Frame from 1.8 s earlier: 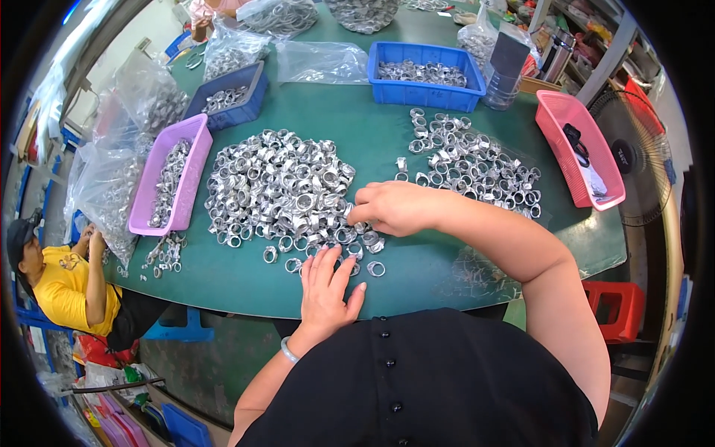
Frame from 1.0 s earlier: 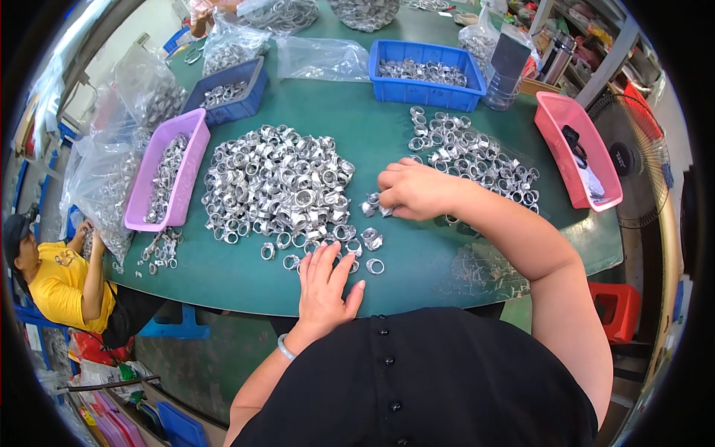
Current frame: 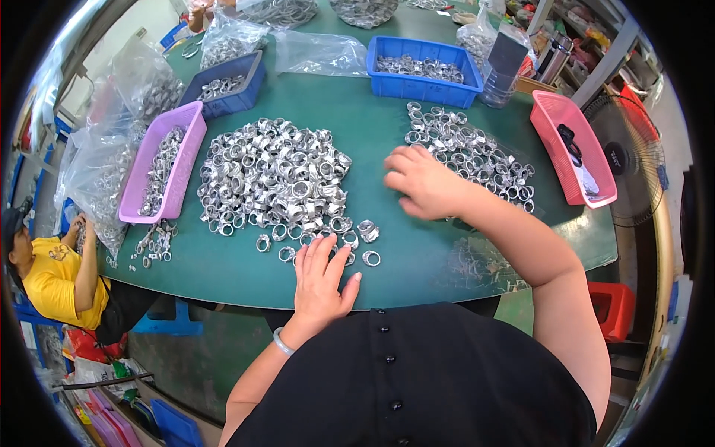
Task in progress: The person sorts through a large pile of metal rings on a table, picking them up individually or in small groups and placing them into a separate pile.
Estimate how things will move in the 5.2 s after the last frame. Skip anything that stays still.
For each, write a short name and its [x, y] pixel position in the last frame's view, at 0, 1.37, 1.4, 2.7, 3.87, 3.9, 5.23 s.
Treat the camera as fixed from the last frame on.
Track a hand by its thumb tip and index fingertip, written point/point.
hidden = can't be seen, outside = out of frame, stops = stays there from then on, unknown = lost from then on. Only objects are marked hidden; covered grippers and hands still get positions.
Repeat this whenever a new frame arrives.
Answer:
silver metal ring: [371, 258] [334, 253] [343, 254] hidden hidden hidden hidden
left hand: [355, 275]/[347, 247] [315, 273]/[303, 243] [315, 273]/[303, 243] [327, 271]/[318, 246] unknown
right hand: [403, 203]/[391, 187] [350, 270]/[344, 260] [355, 267]/[352, 259] [403, 232]/[399, 227] [399, 226]/[395, 216] [396, 225]/[392, 214] [404, 225]/[403, 208]

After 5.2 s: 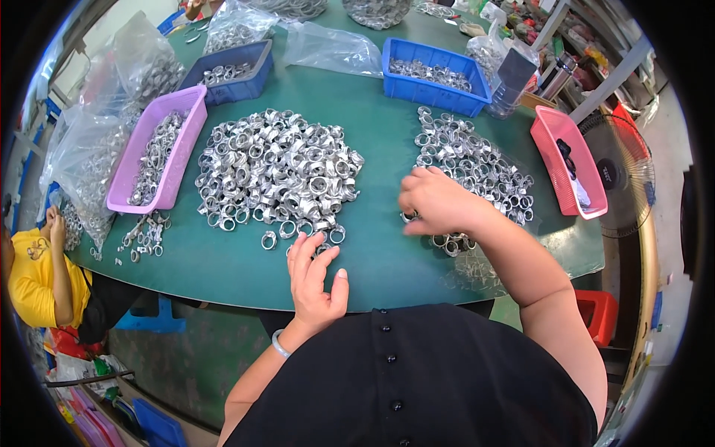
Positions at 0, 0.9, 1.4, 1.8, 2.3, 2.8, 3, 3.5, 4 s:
silver metal ring: hidden hidden hidden hidden [353, 162] [376, 166] [396, 167] hidden hidden
smaller pile of silver rings: [473, 170] [473, 170] [473, 170] [473, 170] [473, 170] [473, 170] [473, 170] [473, 170] [486, 182]
right hand: [411, 227]/[411, 210] [396, 200]/[390, 186] [355, 196]/[351, 165] [360, 194]/[350, 181] [395, 188]/[387, 173] [376, 179]/[372, 159] [399, 179]/[389, 162] [392, 204]/[389, 185] [395, 226]/[389, 205]

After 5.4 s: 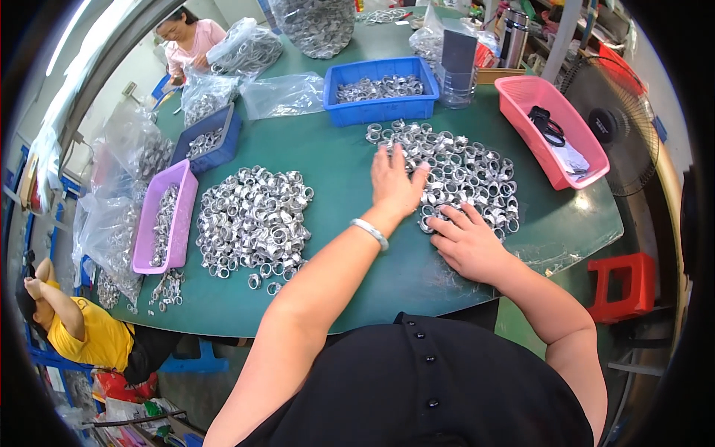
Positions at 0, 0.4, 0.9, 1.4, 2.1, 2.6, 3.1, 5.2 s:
smaller pile of silver rings: [456, 177] [451, 181] [463, 185] [448, 158] stops
silver metal ring: hidden hidden hidden [309, 189] [309, 189] [322, 183] [338, 170] hidden
left hand: [428, 167]/[398, 144] [445, 192]/[429, 161] [462, 196]/[444, 160] [434, 263]/[435, 232] unknown
right hand: [444, 253]/[439, 240] [412, 186]/[414, 180] [401, 153]/[391, 149] [359, 182]/[334, 159] [330, 187]/[306, 173] [338, 190]/[324, 180] [347, 180]/[334, 171] [312, 181]/[288, 182]

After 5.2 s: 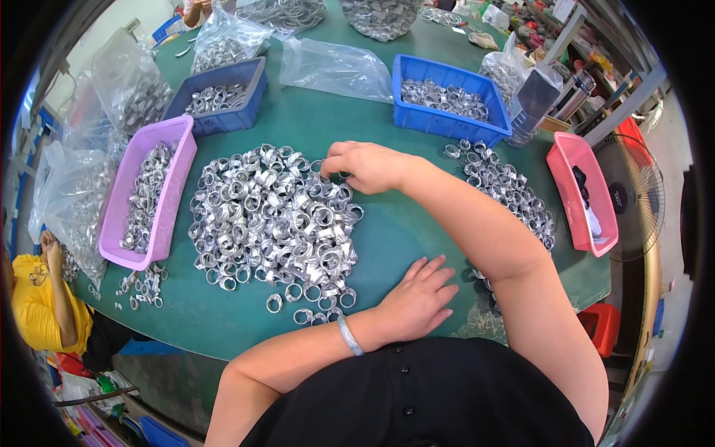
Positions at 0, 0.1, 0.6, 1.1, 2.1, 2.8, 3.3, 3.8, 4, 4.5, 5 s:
silver metal ring: [336, 177] [335, 176] [370, 172] hidden hidden hidden hidden hidden hidden hidden hidden
small bunch of silver rings: hidden hidden hidden hidden hidden [354, 201] [354, 201] [362, 188] [377, 188] hidden hidden
right hand: [351, 182]/[322, 176] [350, 181]/[322, 177] [377, 182]/[368, 170] [372, 199]/[358, 187] [386, 197]/[368, 194] [380, 188]/[351, 175] [388, 183]/[380, 174] [361, 182]/[346, 179] [382, 186]/[371, 189] [378, 224]/[358, 216] [406, 209]/[391, 191]

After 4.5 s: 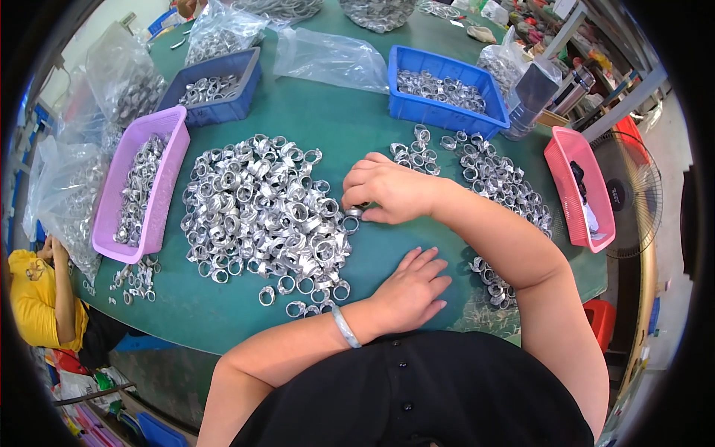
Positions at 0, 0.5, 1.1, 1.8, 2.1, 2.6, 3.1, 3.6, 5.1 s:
small bunch of silver rings: hidden hidden hidden hidden hidden hidden [343, 192] [378, 176] hidden
right hand: [372, 216]/[352, 207] [400, 201]/[385, 182] [379, 217]/[366, 203] [348, 225]/[334, 204] [339, 217]/[335, 207] [392, 197]/[387, 179] [352, 206]/[347, 188] [393, 188]/[383, 174] [370, 182]/[364, 170]

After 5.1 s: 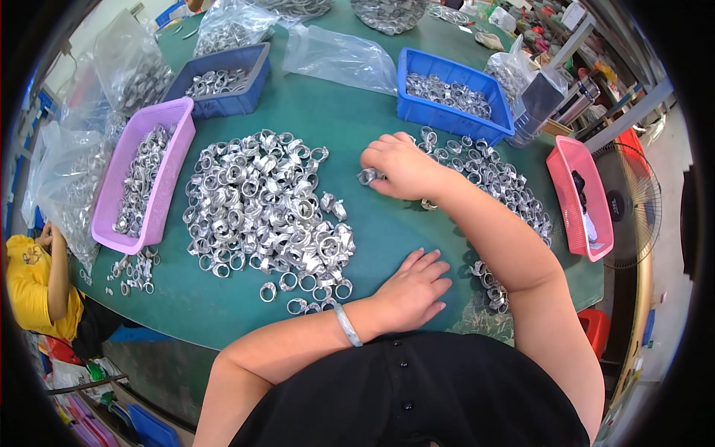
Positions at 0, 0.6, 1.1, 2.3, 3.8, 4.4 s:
silver metal ring: [320, 154] [320, 154] [320, 154] [321, 171] hidden hidden
right hand: [376, 182]/[370, 170] [350, 213]/[334, 199] [343, 170]/[327, 160] [329, 185]/[316, 174] [339, 187]/[334, 163] [344, 170]/[339, 154]

